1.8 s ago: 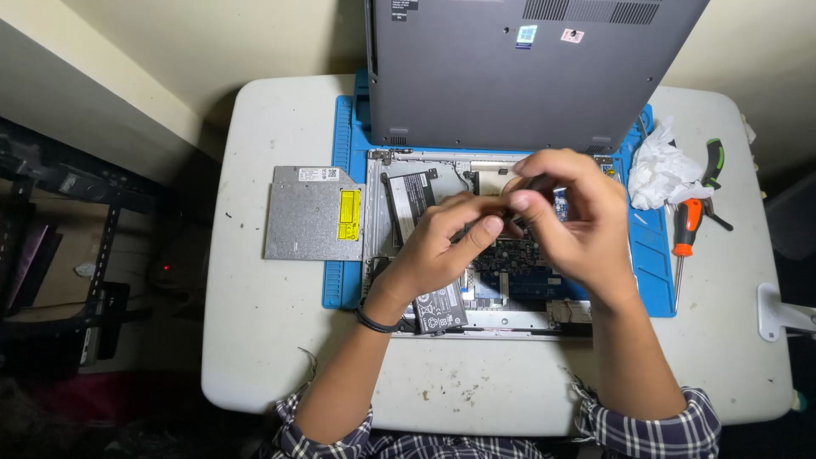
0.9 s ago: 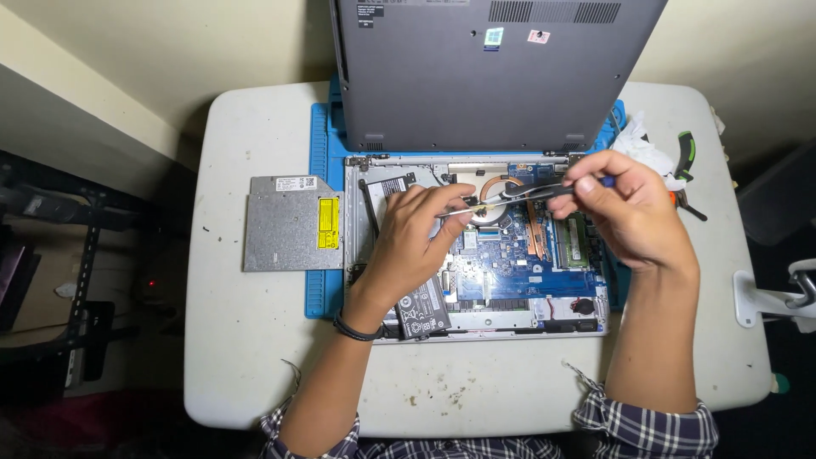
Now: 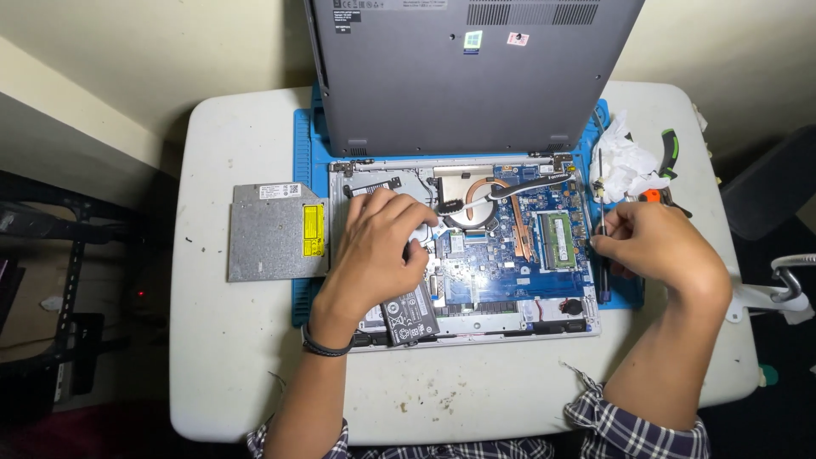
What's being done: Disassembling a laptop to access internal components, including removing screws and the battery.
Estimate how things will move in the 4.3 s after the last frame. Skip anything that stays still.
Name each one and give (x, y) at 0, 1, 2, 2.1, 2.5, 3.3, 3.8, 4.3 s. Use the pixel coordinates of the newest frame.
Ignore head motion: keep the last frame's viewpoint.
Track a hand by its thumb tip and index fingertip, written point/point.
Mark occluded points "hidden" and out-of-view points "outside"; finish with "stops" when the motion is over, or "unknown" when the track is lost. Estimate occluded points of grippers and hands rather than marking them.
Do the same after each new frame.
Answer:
black laptop battery: (394, 264) (395, 258) (471, 249) (482, 256) (504, 289) (507, 297) (507, 301) (502, 302)
black precision screwdriver with blue cap: (603, 245) (551, 242) stops
left hand: (411, 246)/(431, 229) (378, 225)/(406, 201) (409, 220)/(421, 203) (430, 236)/(437, 217) (447, 266)/(453, 274) (457, 278)/(455, 284) (455, 280)/(455, 288) (449, 280)/(444, 286)
right hand: (598, 242)/(613, 250) (372, 326)/(411, 258) (507, 287)/(505, 219) (525, 280)/(521, 229) (550, 266)/(542, 274) (545, 266)/(536, 276) (546, 270)/(534, 276) (535, 271)/(527, 280)

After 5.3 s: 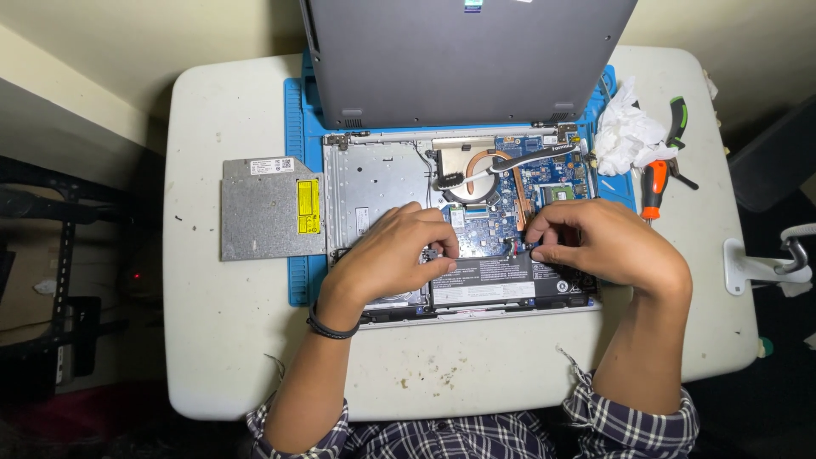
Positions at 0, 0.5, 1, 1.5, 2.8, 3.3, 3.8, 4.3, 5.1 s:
left hand: (452, 263)/(450, 263) (463, 310)/(466, 264) (465, 313)/(481, 260) (467, 312)/(483, 261) (481, 314)/(487, 258) (485, 313)/(485, 262) (489, 316)/(488, 264) stops
right hand: (535, 254)/(532, 250) (532, 251)/(530, 254) (557, 232)/(553, 238) (570, 220)/(574, 229) (519, 239)/(526, 248) (518, 235)/(526, 242) (522, 245)/(527, 247) (522, 239)/(524, 242) (514, 243)/(519, 243)

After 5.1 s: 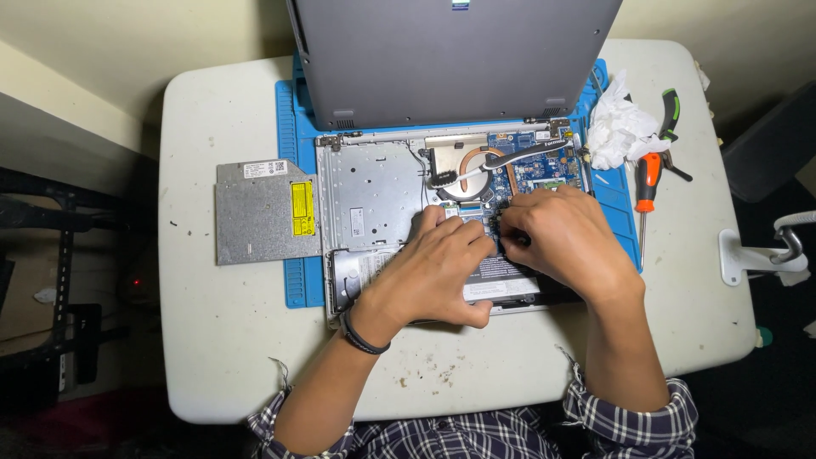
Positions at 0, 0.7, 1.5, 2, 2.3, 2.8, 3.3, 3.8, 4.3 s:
black precision screwdriver with blue cap: hidden hidden hidden hidden hidden hidden hidden (597, 247) (596, 228)
left hand: (488, 313)/(477, 266) (480, 310)/(476, 264) (478, 307)/(475, 263) (481, 311)/(478, 263) (477, 306)/(478, 265) (481, 310)/(479, 260) (468, 307)/(465, 262) (492, 302)/(510, 260) (435, 235)/(452, 235)
right hand: (508, 240)/(514, 240) (514, 241)/(518, 240) (517, 240)/(523, 242) (528, 224)/(528, 222) (552, 200)/(546, 206) (547, 204)/(541, 210) (567, 196)/(559, 203) (604, 193)/(607, 207) (593, 198)/(600, 206)

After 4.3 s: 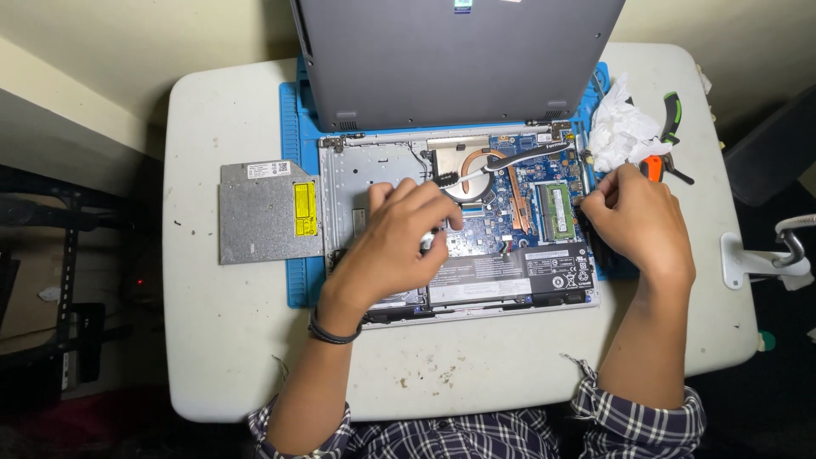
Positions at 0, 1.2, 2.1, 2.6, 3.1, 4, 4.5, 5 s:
black precision screwdriver with blue cap: (598, 229) (495, 204) (510, 180) (509, 177) (507, 179) (510, 185) (514, 186) (517, 187)
left hand: (437, 235)/(455, 235) (448, 206)/(446, 190) (439, 194)/(435, 186) (435, 189)/(438, 175) (439, 190)/(440, 186) (438, 194)/(436, 190) (441, 195)/(437, 189) (446, 197)/(447, 199)
right hand: (595, 199)/(603, 207) (492, 203)/(485, 194) (559, 163)/(552, 164) (558, 163)/(559, 158) (555, 168)/(557, 165) (557, 174)/(561, 171) stops

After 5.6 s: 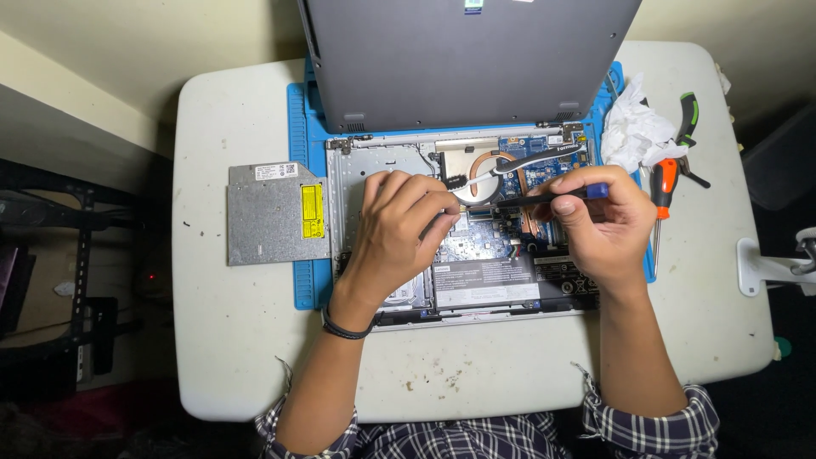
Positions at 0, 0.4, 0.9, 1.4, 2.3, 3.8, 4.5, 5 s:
black precision screwdriver with blue cap: (528, 200) (535, 202) (540, 200) (537, 200) (545, 196) (536, 203) stops
left hand: (452, 211)/(454, 212) (459, 219)/(458, 218) (460, 217)/(454, 219) (456, 216)/(459, 216) (467, 219)/(465, 209) (455, 217)/(451, 220) (447, 210)/(445, 213) (413, 191)/(402, 192)
right hand: (558, 195)/(559, 190) (573, 195)/(571, 191) (582, 196)/(578, 189) (576, 191)/(573, 188) (593, 177)/(592, 179) (573, 192)/(574, 192) stops

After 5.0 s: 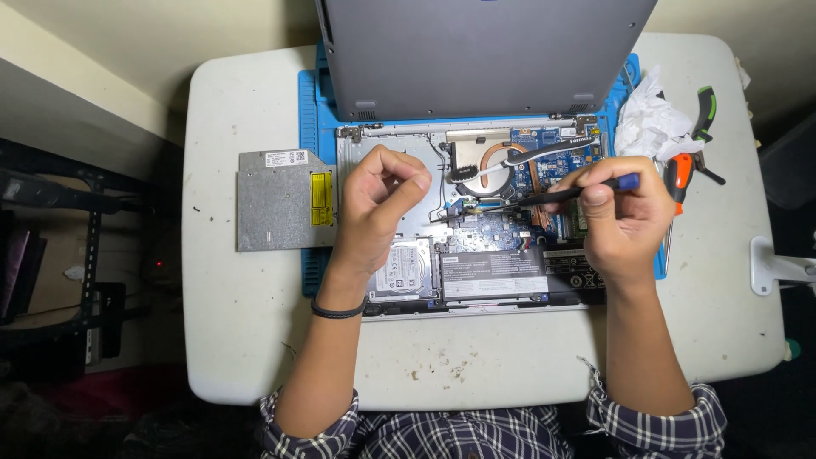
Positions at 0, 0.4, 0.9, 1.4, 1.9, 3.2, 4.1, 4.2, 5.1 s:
black precision screwdriver with blue cap: (548, 198) (594, 178) (595, 178) (597, 178) (597, 175) (552, 218) (516, 223) (529, 212) (544, 202)
left hand: (425, 181)/(414, 181) (452, 193)/(439, 182) (453, 194)/(444, 186) (452, 192)/(445, 187) (455, 195)/(451, 194) (418, 194)/(437, 185) (435, 208)/(460, 202) (431, 207)/(456, 198) (408, 203)/(435, 197)
right hand: (592, 183)/(590, 183) (670, 162)/(653, 165) (667, 165)/(655, 165) (668, 164)/(658, 165) (667, 158)/(659, 157) (600, 196)/(602, 197) (538, 217)/(526, 196) (561, 208)/(550, 189) (595, 181)/(595, 172)

